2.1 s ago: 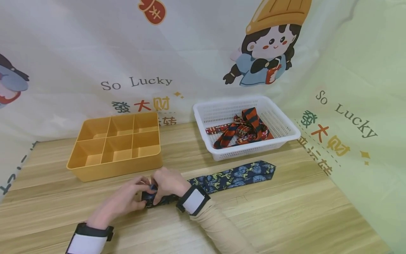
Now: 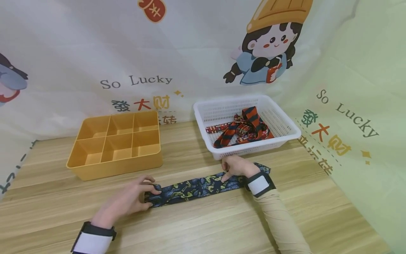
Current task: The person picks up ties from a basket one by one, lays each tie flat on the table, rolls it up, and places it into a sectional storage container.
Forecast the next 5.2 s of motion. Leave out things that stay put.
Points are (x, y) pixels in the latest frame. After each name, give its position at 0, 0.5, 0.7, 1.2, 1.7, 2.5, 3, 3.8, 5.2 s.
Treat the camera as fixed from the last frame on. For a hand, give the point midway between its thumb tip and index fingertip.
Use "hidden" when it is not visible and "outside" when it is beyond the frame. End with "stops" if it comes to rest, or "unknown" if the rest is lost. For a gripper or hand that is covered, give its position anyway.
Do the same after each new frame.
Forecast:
right hand: (218, 172) (216, 172) (214, 171) (235, 167) (233, 167) (231, 167) (231, 166) (228, 166) (167, 188)

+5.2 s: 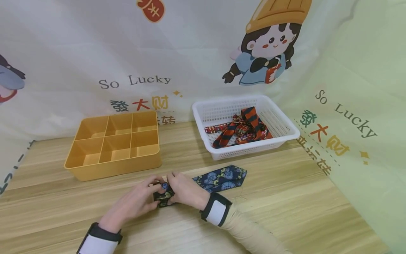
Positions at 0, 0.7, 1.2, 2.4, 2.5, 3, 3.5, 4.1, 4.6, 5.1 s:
navy floral tie: (203, 183) (206, 188) (170, 197) (165, 198) (165, 198) (164, 197) (163, 197) (164, 196) (169, 194) (168, 192)
left hand: (160, 194) (161, 194) (157, 195) (161, 196) (160, 196) (162, 195) (163, 194) (161, 195) (168, 192) (169, 191)

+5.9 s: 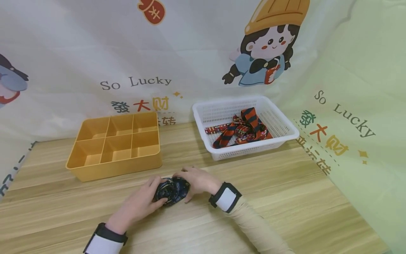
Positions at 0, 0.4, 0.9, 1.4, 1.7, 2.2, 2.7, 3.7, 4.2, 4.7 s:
navy floral tie: (171, 190) (169, 189) (166, 190) (166, 194) (168, 194) (164, 193) (79, 136) (95, 155) (100, 148) (88, 156)
left hand: (165, 186) (161, 178) (165, 186) (165, 190) (167, 188) (160, 189) (84, 137) (98, 153) (113, 145) (159, 183)
right hand: (176, 184) (180, 186) (174, 175) (170, 177) (167, 178) (168, 171) (170, 165) (172, 168) (175, 168) (243, 112)

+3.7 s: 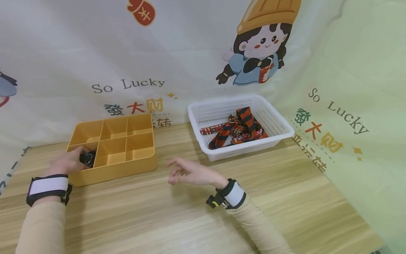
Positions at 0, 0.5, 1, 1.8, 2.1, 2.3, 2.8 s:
navy floral tie: (88, 159) (93, 152) (81, 160) stops
orange and navy striped tie: (239, 126) (239, 126) (239, 125) (247, 121) (242, 104) (229, 86) (199, 117)
left hand: (92, 157) (107, 148) (154, 186) (160, 183) (168, 177) (170, 164) (180, 172)
right hand: (167, 170) (170, 170) (238, 111) (242, 99) (235, 83) (227, 83) (219, 110)

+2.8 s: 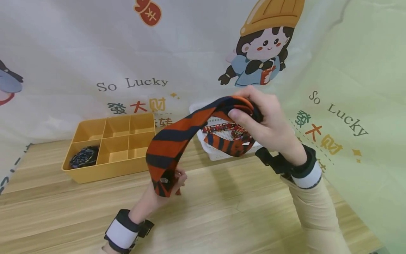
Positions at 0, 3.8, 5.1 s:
orange and navy striped tie: (203, 116) (162, 194) (166, 191)
left hand: (182, 170) (258, 174) unknown
right hand: (224, 109) (260, 159) (264, 159)

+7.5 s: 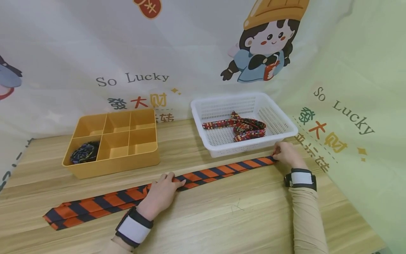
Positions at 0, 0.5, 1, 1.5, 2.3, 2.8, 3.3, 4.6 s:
left hand: (179, 182) (180, 183) (180, 183) (196, 179) (264, 169) (260, 166) (258, 166) (252, 165)
right hand: (264, 153) (266, 154) (260, 156) (266, 152) (262, 152) (260, 155) (258, 154) (254, 154)

